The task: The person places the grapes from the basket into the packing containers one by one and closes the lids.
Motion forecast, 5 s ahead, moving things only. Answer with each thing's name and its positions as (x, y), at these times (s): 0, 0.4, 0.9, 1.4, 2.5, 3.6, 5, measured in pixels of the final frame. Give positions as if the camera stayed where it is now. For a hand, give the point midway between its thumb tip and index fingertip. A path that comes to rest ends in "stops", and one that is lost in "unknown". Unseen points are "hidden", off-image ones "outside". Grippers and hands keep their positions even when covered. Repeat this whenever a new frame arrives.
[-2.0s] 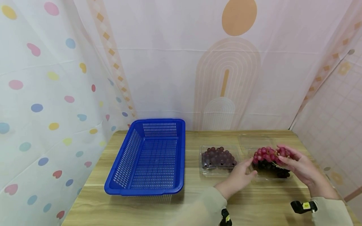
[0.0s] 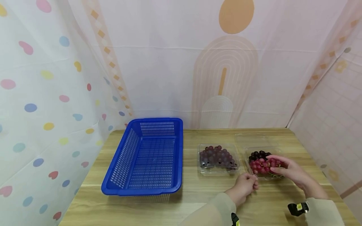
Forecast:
right hand: (259, 161) (258, 166) (259, 166) (259, 167) (267, 148) (269, 140) (268, 131)

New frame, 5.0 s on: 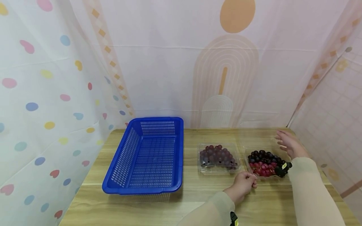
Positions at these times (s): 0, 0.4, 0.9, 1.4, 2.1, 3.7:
right hand: (268, 131) (270, 126) (278, 124) (285, 130) (287, 138) unknown

